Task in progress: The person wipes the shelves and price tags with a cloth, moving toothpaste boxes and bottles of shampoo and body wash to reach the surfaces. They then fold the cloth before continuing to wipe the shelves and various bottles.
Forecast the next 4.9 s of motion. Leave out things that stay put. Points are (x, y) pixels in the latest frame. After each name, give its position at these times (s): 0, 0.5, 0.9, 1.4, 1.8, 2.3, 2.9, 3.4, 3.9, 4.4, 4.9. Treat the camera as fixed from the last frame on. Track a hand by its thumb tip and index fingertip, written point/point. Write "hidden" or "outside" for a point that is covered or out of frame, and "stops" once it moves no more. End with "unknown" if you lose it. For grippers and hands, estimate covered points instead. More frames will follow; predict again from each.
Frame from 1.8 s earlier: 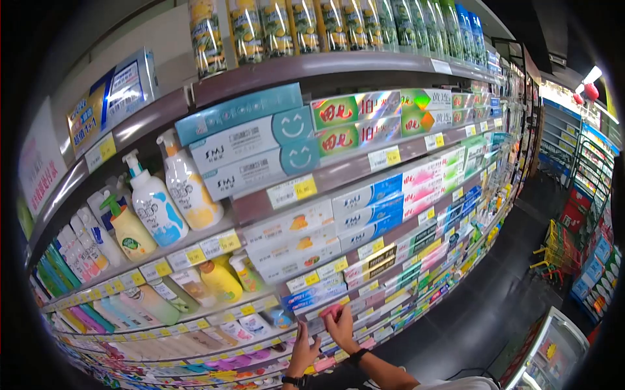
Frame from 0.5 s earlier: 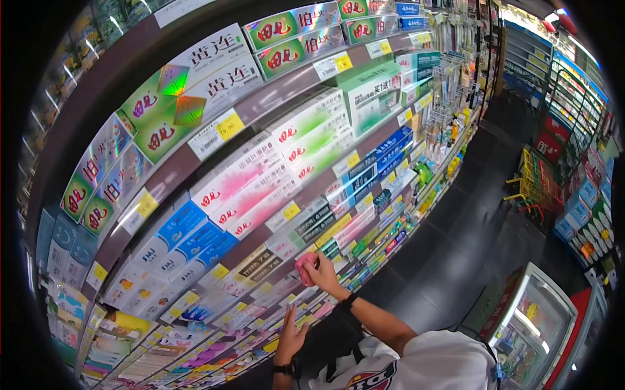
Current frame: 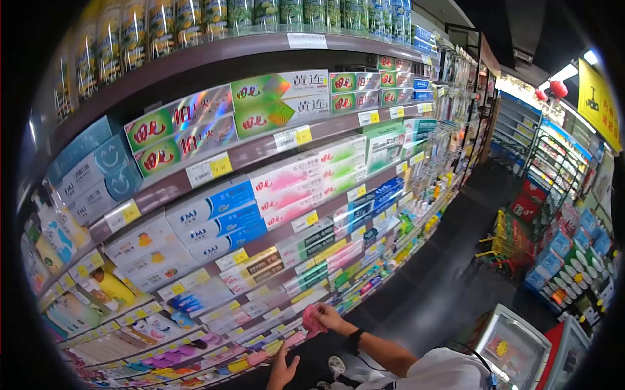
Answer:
pink cloth: (312, 319) (375, 338) (405, 328) (424, 312) (435, 297) (413, 247) (392, 237) (387, 240) (377, 250) (376, 250) (368, 255)
left hand: (299, 356)/(284, 341) (300, 366)/(295, 355) (342, 340)/(339, 331) (378, 312)/(373, 303) (376, 291)/(370, 283) (366, 275)/(359, 267) (364, 270)/(358, 268) (349, 281)/(340, 277) (356, 267)/(344, 268) (364, 261)/(346, 268) (350, 273)/(333, 276)
right hand: (311, 312)/(313, 312) (376, 330)/(377, 332) (407, 321)/(408, 322) (425, 309)/(425, 307) (438, 294)/(439, 289) (414, 242)/(415, 240) (391, 235)/(394, 232) (386, 237)/(389, 235) (377, 244)/(380, 244) (375, 246)/(377, 245) (368, 251)/(371, 250)

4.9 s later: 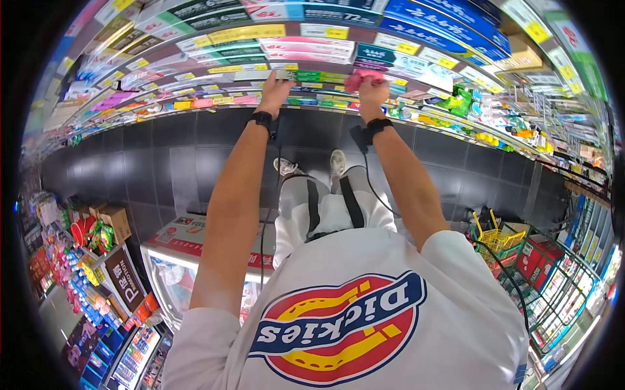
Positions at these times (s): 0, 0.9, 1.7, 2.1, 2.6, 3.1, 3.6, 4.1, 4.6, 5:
pink cloth: (361, 79) (305, 74) (303, 77) (241, 76) (260, 72) (207, 78) (199, 80) (256, 92) (202, 80) (164, 87)
left hand: (296, 81)/(280, 67) (237, 85)/(229, 71) (196, 85)/(197, 76) (177, 86)/(176, 78) (169, 82)/(170, 77) (152, 90)/(152, 82) (160, 91)/(157, 81) (165, 88)/(157, 84) (151, 98)/(155, 91) (140, 98)/(146, 91)
right hand: (366, 74)/(374, 78) (313, 67)/(320, 72) (307, 70)/(305, 69) (240, 68)/(240, 70) (262, 67)/(270, 70) (208, 72)/(217, 74) (202, 74)/(211, 73) (253, 90)/(259, 93) (204, 73)/(207, 74) (161, 83)/(172, 83)

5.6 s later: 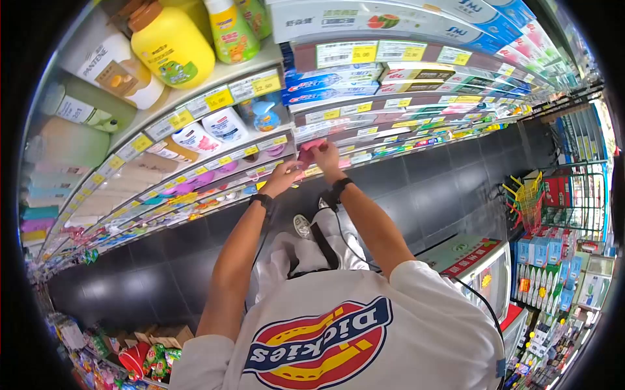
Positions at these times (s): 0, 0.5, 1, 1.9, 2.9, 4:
pink cloth: (310, 150) (304, 156) (325, 148) (316, 217) (313, 185) (308, 162)
left hand: (301, 170)/(301, 164) (270, 189)/(271, 185) (267, 213)/(269, 210) (310, 213)/(306, 209) (311, 184)/(301, 186) (305, 160)/(302, 165)
right hand: (312, 146)/(317, 146) (304, 150)/(311, 150) (328, 142)/(333, 143) (315, 211)/(314, 208) (332, 191)/(330, 191) (313, 161)/(313, 161)

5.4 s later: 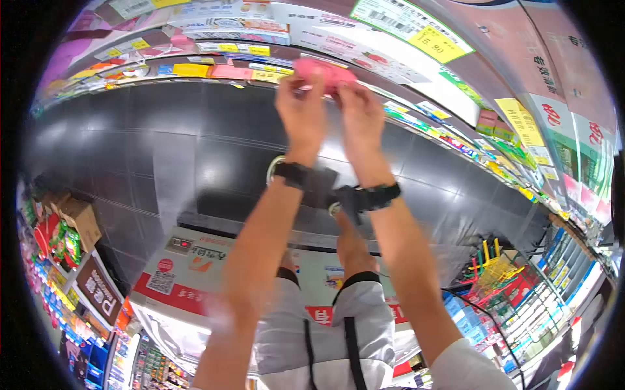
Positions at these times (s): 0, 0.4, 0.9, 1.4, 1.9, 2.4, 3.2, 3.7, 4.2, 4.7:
pink cloth: (323, 75) (359, 83) (358, 83) (380, 91) (437, 119) (451, 129) (479, 146) (485, 152) (484, 152) (493, 159)
left hand: (321, 73)/(306, 77) (357, 75)/(341, 83) (353, 76)/(341, 80) (375, 83)/(367, 89) (440, 115)/(432, 118) (453, 125)/(443, 125) (480, 143)/(470, 141) (488, 152)/(478, 149) (481, 148)/(472, 148) (490, 156)/(485, 157)
right hand: (342, 85)/(342, 83) (379, 89)/(376, 88) (379, 91)/(374, 88) (399, 98)/(394, 95) (445, 123)/(445, 123) (461, 134)/(461, 134) (489, 151)/(487, 151) (493, 159)/(491, 158) (491, 158)/(489, 157) (496, 164)/(497, 163)

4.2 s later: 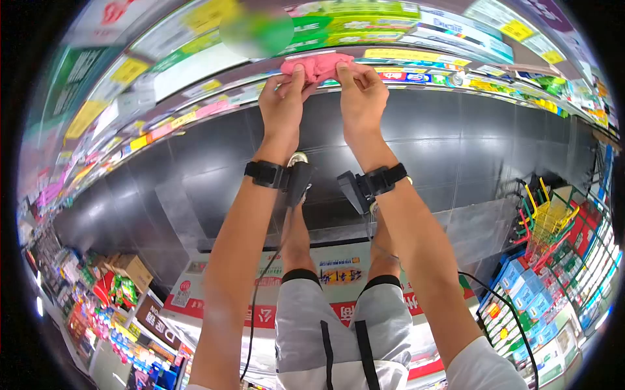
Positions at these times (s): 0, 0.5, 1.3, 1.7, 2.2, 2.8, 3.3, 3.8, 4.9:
pink cloth: (318, 66) (352, 63) (460, 70) (475, 74) (479, 108) (515, 248) (521, 332) (519, 364) outside
left hand: (297, 68)/(299, 75) (333, 63)/(337, 69) (453, 67)/(450, 69) (468, 73)/(459, 73) (474, 103)/(463, 100) (509, 257)/(506, 247) (513, 350)/(524, 329) (515, 377)/(529, 362) outside
right hand: (341, 64)/(344, 65) (367, 66)/(374, 63) (471, 76)/(471, 74) (481, 87)/(483, 79) (484, 135)/(483, 119) (509, 262)/(516, 248) (514, 338)/(526, 319) (532, 347)/(536, 345) outside

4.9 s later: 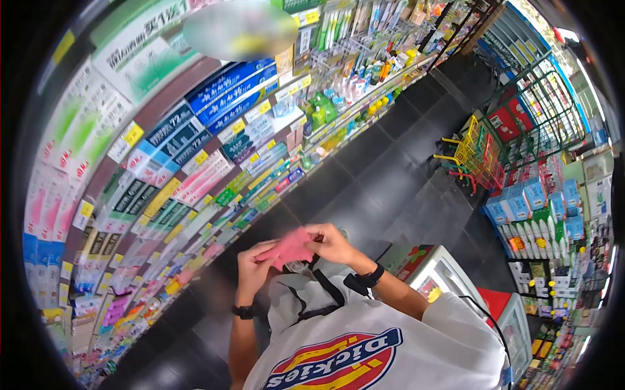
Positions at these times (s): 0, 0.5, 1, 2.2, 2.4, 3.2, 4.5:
pink cloth: (290, 248) (323, 279) (341, 284) (193, 377) (173, 366) (76, 329) (69, 320)
left hand: (279, 257)/(277, 243) (300, 275)/(315, 269) (336, 293)/(334, 291) outside outside (104, 366)/(101, 361) (80, 339)/(67, 334)
right hand: (307, 247)/(292, 235) (344, 262)/(336, 272) (350, 290)/(336, 262) (193, 380)/(183, 369) (169, 366)/(163, 356) (78, 331)/(73, 325) (71, 320)/(67, 319)

